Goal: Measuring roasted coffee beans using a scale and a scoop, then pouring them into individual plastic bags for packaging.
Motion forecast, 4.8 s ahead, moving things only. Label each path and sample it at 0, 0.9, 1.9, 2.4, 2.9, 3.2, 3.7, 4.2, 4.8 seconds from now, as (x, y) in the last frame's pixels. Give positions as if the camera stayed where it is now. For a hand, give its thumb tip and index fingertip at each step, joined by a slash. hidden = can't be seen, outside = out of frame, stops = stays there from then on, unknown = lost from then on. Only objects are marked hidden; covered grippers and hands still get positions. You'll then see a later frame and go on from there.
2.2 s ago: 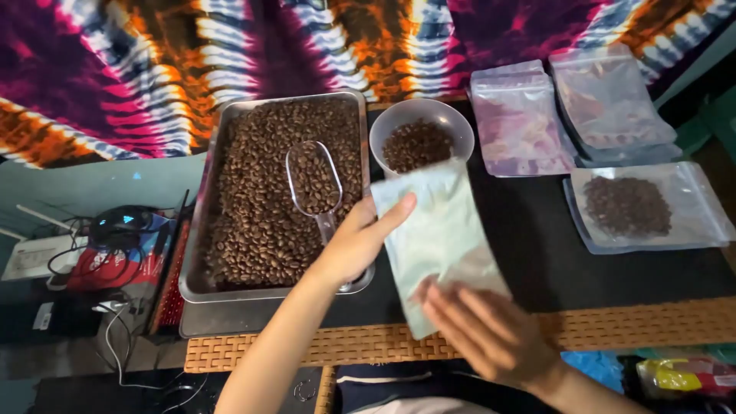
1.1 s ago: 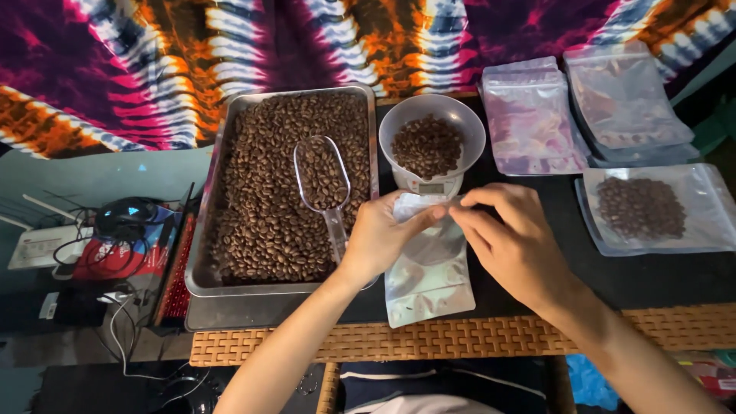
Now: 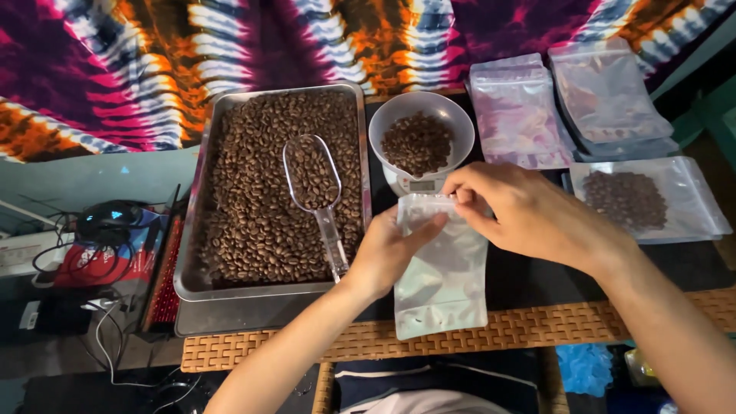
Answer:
clear silver-backed zip pouch: (440, 267) (480, 291) (455, 262) stops
translucent plastic weighing bowl: (421, 135) (421, 135) (421, 135) (420, 136) (434, 118) (444, 133) (453, 136) (457, 141) (455, 144)
left hand: (443, 219)/(449, 215) (451, 232)/(466, 237) (465, 242)/(455, 227) (464, 228)/(449, 222) (469, 221)/(447, 227) (440, 223)/(414, 236) (402, 210)/(403, 226) (407, 219)/(409, 226) (402, 217)/(402, 221)
right hand: (461, 216)/(450, 197) (475, 222)/(436, 175) (433, 188)/(435, 212) (449, 137)/(462, 134) (479, 136)/(478, 111) (496, 148)/(489, 108) (505, 152)/(507, 112) (513, 148)/(519, 108) (514, 150)/(519, 114)

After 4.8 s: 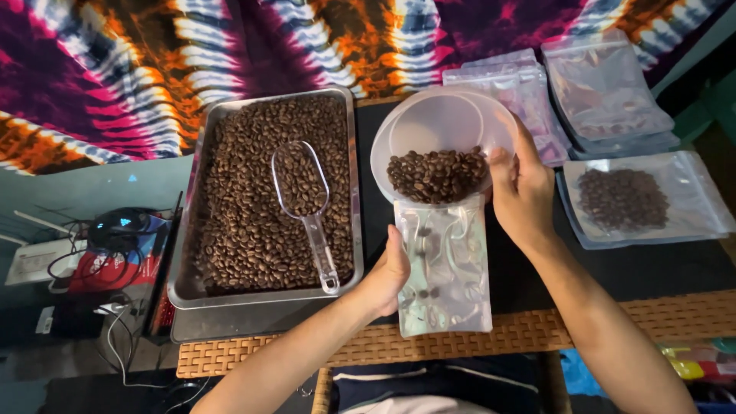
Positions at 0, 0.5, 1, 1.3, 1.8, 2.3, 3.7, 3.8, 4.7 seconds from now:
translucent plastic weighing bowl: (443, 147) (443, 147) (446, 147) (445, 147) (449, 146) (447, 149) (452, 150) (451, 152) (425, 127)
left hand: (390, 223)/(395, 226) (393, 218)/(401, 220) (404, 207)/(412, 213) (402, 202)/(409, 209) (380, 203)/(388, 209) (381, 219)/(385, 225) (392, 234)/(395, 229) (393, 232)/(397, 228) (434, 211)/(427, 226)
right hand: (502, 153)/(506, 116) (498, 154)/(505, 115) (505, 153)/(510, 114) (509, 153)/(516, 113) (513, 155)/(520, 118) (511, 159)/(518, 122) (520, 159)/(535, 125) (519, 161)/(532, 127) (472, 139)/(483, 124)

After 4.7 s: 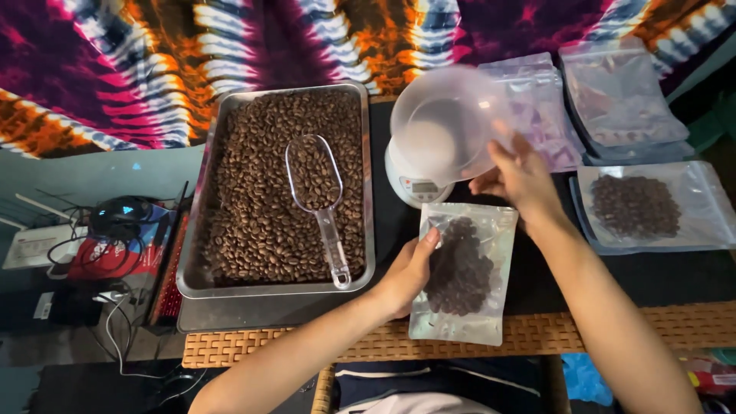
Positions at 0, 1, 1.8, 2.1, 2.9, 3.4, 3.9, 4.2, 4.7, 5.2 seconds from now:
clear silver-backed zip pouch: (462, 274) (465, 273) (466, 271) (467, 273) (454, 249) (462, 251) (460, 249) (456, 251) stops
translucent plastic weighing bowl: (451, 123) (427, 129) stops
left hand: (456, 208)/(441, 223) (438, 219)/(431, 234) (451, 218)/(451, 224) (439, 232)/(461, 235) (437, 195)/(445, 200) (436, 205)/(436, 210) (440, 198)/(438, 197) (448, 197)/(442, 197) (449, 201)/(439, 200) (454, 210)/(443, 204)
right hand: (492, 139)/(502, 124) (502, 159)/(502, 119) (477, 176)/(496, 176) (444, 217)/(457, 212) (483, 205)/(487, 192) (504, 201)/(509, 201) (498, 200)/(498, 201) (472, 197)/(483, 205) (463, 197)/(473, 196) (446, 212)/(460, 206)

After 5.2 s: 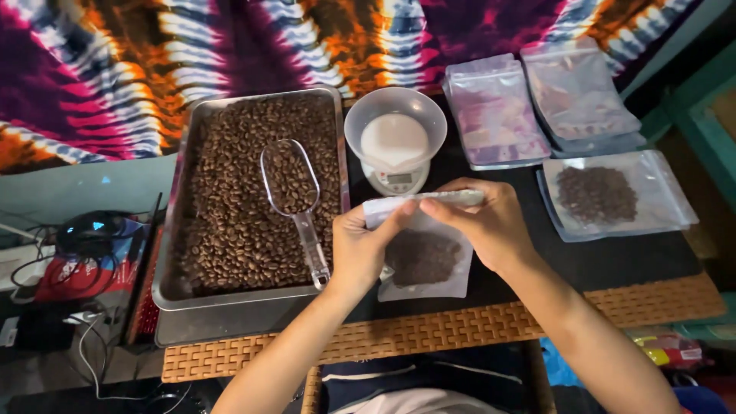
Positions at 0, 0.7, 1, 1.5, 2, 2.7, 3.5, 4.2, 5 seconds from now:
clear silver-backed zip pouch: (424, 245) (484, 219) (629, 169) (618, 192) (626, 192) (630, 195) (619, 193) (627, 190) (627, 190)
left hand: (422, 205)/(412, 201) (458, 242)/(437, 203) (461, 250)/(459, 223) (586, 258)/(584, 181) (590, 243)/(585, 189) (595, 237)/(555, 182) (574, 221)/(537, 182) (579, 216)/(568, 169) (581, 228)/(564, 172)
right hand: (414, 208)/(428, 202) (511, 185)/(521, 179) (706, 149)/(727, 139) (655, 183)/(682, 174) (669, 180)/(679, 169) (683, 181)/(687, 184) (689, 152)/(687, 164) (600, 115)/(617, 125) (592, 107)/(604, 103)

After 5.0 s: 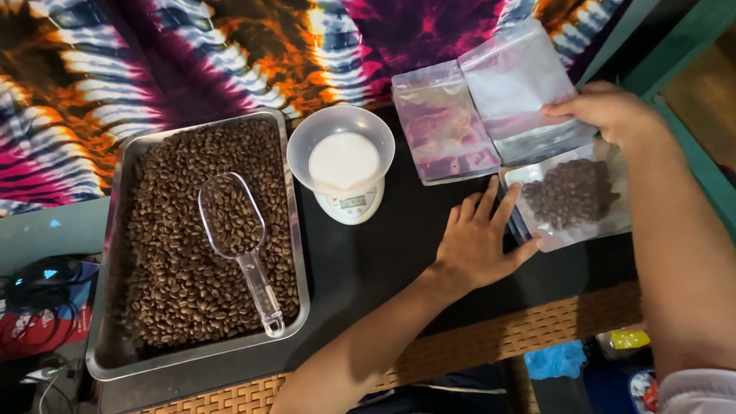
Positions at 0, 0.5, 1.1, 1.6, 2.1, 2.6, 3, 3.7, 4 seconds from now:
clear silver-backed zip pouch: (572, 195) (572, 195) (572, 195) (572, 195) (572, 195) (583, 198) (592, 174) (563, 136) (546, 122)
stack of empty silvery pouches: (523, 92) (552, 81) (456, 101) (454, 102) (448, 111) stops
stack of bean-filled pouches: (520, 221) (520, 221) (520, 221) (520, 221) (520, 221) (547, 223) (574, 201) (557, 158) (541, 142)
left hand: (538, 242)/(517, 182) (540, 243)/(522, 182) (506, 189)/(470, 143) (478, 181)/(458, 153) (506, 202)/(472, 153) (522, 197)/(493, 191) (553, 208)/(546, 218) (554, 172)/(552, 189) (535, 161)/(534, 178)
right hand: (538, 114)/(551, 107) (577, 91)/(600, 76) (480, 135)/(480, 121) (462, 134)/(491, 97) (578, 125)/(585, 116) (613, 222)/(641, 224) (616, 198)/(639, 183) (587, 175)/(607, 153) (566, 155)/(595, 134)

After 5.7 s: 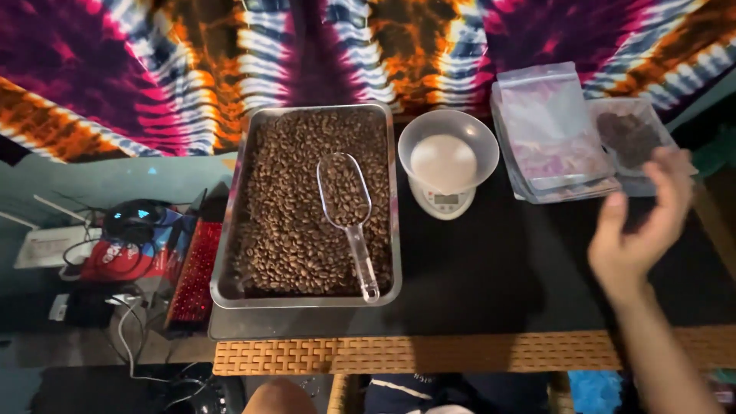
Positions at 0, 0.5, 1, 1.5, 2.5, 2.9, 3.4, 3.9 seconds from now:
clear plastic scoop: (348, 208) (348, 208) (349, 212) (373, 168) (565, 141) (567, 142) (552, 147) (554, 148)
left hand: (338, 390)/(357, 384) (335, 148)/(341, 145) (314, 183)/(309, 149) (321, 152)/(301, 119) (436, 208)/(432, 179) (436, 201)/(426, 177) (432, 200)/(421, 176) (431, 199)/(420, 177)
right hand: (622, 195)/(648, 167) (438, 244)/(437, 238) (364, 277)/(365, 239) (426, 231)/(440, 203) (584, 146)/(591, 134) (589, 150)/(591, 130) (556, 150)/(567, 131) (556, 149)/(566, 129)

